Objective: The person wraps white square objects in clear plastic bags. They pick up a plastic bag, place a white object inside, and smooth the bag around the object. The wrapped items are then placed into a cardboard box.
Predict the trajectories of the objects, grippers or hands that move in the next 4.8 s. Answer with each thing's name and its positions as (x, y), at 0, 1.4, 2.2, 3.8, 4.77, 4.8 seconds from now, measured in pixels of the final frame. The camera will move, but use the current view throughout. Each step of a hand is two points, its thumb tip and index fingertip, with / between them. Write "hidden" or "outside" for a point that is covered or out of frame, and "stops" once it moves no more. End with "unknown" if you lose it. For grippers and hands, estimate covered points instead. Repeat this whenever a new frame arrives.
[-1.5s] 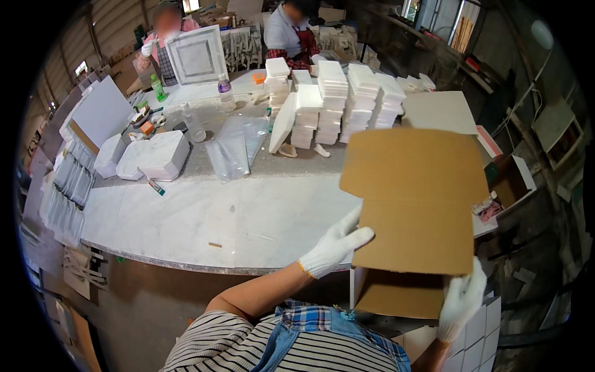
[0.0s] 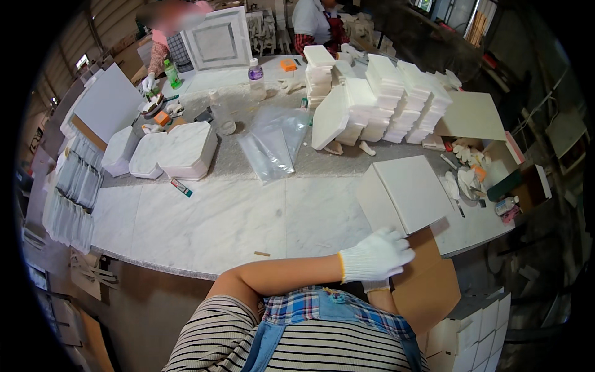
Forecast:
white cardboard box with brown inner flap: (407, 214) (395, 207) stops
clear plastic bag: hidden hidden hidden (244, 155) (255, 160) (255, 161)
left hand: (399, 271)/(404, 258) (235, 272)/(236, 269) (195, 258)/(197, 255) (222, 168)/(232, 176) (227, 181)/(233, 187) (227, 181)/(233, 187)
right hand: (378, 234)/(372, 231) (274, 251)/(276, 245) (285, 265)/(295, 266) (229, 174)/(232, 176) (287, 138)/(291, 139) (286, 138)/(290, 139)

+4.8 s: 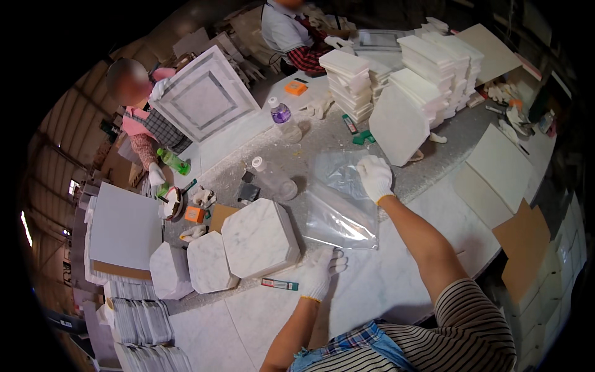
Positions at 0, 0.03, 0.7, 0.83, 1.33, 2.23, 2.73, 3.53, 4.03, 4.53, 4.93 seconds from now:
clear plastic bag: (342, 209) (343, 209) (342, 210) (342, 209) (322, 225) (302, 264) (317, 277) (305, 268) (310, 276) (321, 244) (317, 241)
left hand: (328, 249)/(335, 250) (328, 249)/(335, 250) (330, 250)/(337, 251) (331, 251)/(337, 249) (304, 235)/(323, 234) (318, 267)/(318, 269) (286, 266)/(304, 279) (304, 268)/(307, 265) (296, 267)/(304, 272) (286, 271)/(285, 267) (258, 273)/(265, 275)
right hand: (358, 168)/(362, 166) (358, 168)/(361, 166) (358, 166)/(360, 162) (358, 163)/(360, 160) (348, 231)/(346, 225) (320, 285)/(314, 260) (330, 268)/(330, 262) (312, 281)/(305, 252) (316, 263)/(310, 256) (371, 186)/(367, 183) (412, 160)/(412, 153)

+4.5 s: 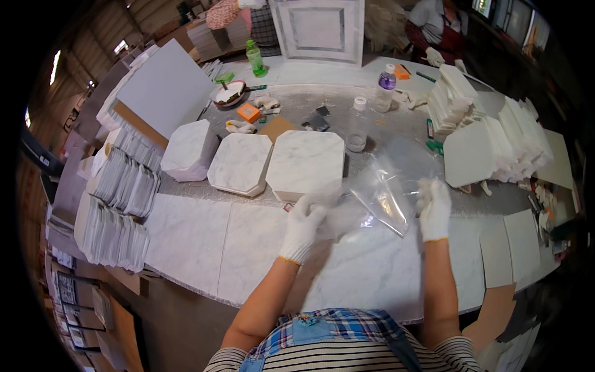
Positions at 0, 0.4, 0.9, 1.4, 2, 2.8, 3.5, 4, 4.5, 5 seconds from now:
clear plastic bag: (367, 203) (366, 198) (459, 163) (489, 170) (419, 87) (355, 73) (294, 175) (265, 242) (263, 269) (246, 262)
left hand: (322, 208)/(322, 204) (296, 194)/(301, 200) (341, 150)/(342, 148) (443, 162)/(432, 96) (443, 56)/(447, 58) outside/(350, 1) (285, 89)/(285, 92) (253, 168)/(248, 167) (247, 203)/(241, 203) (232, 193)/(234, 193)
right hand: (432, 183)/(429, 179) (467, 186)/(469, 182) (548, 129)/(543, 119) (530, 142)/(521, 128) (357, 165)/(409, 142) (387, 157)/(385, 147) (321, 252)/(308, 233) (298, 275)/(290, 267) (291, 299)/(287, 293) (276, 298)/(277, 287)

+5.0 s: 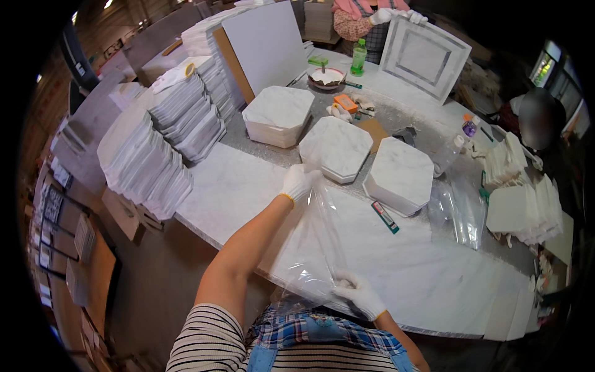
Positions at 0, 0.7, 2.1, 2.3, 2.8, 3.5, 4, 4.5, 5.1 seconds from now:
clear plastic bag: (311, 246) (292, 245) (319, 241) (321, 240) (338, 232) (330, 240) (332, 244) (325, 246) (324, 243)
left hand: (320, 173)/(315, 174) (314, 179)/(315, 179) (341, 212)/(338, 213) (342, 218)/(336, 216) (340, 195)/(338, 194) (335, 263)/(343, 252) (352, 262)/(357, 241) (352, 249)/(359, 232) (351, 255)/(355, 235)
right hand: (335, 289)/(334, 279) (303, 305)/(307, 301) (334, 280)/(359, 261) (323, 249)/(347, 235) (360, 237)/(358, 234) (364, 225)/(366, 226) (393, 257)/(411, 252) (333, 272)/(339, 273) (328, 276)/(326, 274)

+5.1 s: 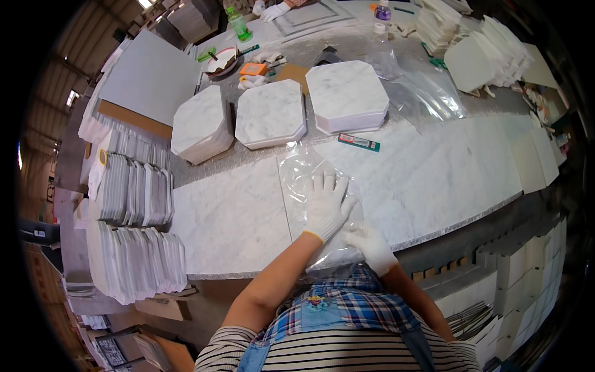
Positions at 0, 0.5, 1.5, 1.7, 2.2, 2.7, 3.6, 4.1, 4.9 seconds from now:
clear plastic bag: (321, 205) (329, 214) (329, 201) (327, 203) (332, 209) (327, 213) (323, 199) (318, 201) (317, 205)
left hand: (353, 198)/(343, 177) (358, 201)/(346, 178) (355, 199)/(349, 179) (323, 217)/(317, 204) (325, 282)/(319, 270) (319, 277)/(322, 276) (355, 235)/(350, 212) (354, 221)/(349, 198) (353, 185)/(342, 159)
right hand: (345, 232)/(342, 230) (363, 276)/(368, 274) (350, 195)/(349, 175) (339, 196)/(339, 175) (339, 200)/(339, 177) (340, 221)/(338, 199) (343, 149)/(345, 145) (365, 198)/(379, 183) (347, 275)/(343, 275)

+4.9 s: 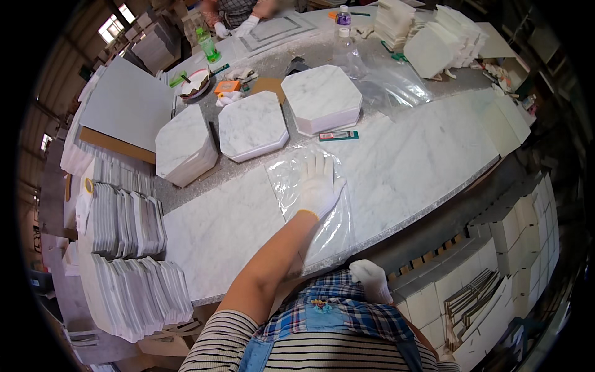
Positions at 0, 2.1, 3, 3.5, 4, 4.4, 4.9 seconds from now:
clear plastic bag: (311, 205) (314, 196) (308, 193) (319, 190) (310, 184) stops
small teal and red blade case: (338, 136) (338, 136) (338, 136) (338, 136) (333, 138) (360, 141) (330, 139)
left hand: (343, 179)/(328, 156) (344, 178)/(329, 156) (345, 179)/(330, 158) (343, 165)/(329, 147) (342, 165)/(327, 146) (342, 161)/(328, 143) (341, 161)/(329, 148)
right hand: (355, 266)/(351, 268) (358, 264)/(363, 263) (341, 258)/(335, 248) (371, 223)/(372, 205) (341, 147)/(342, 134) (362, 151)/(365, 145) (340, 147)/(335, 139)

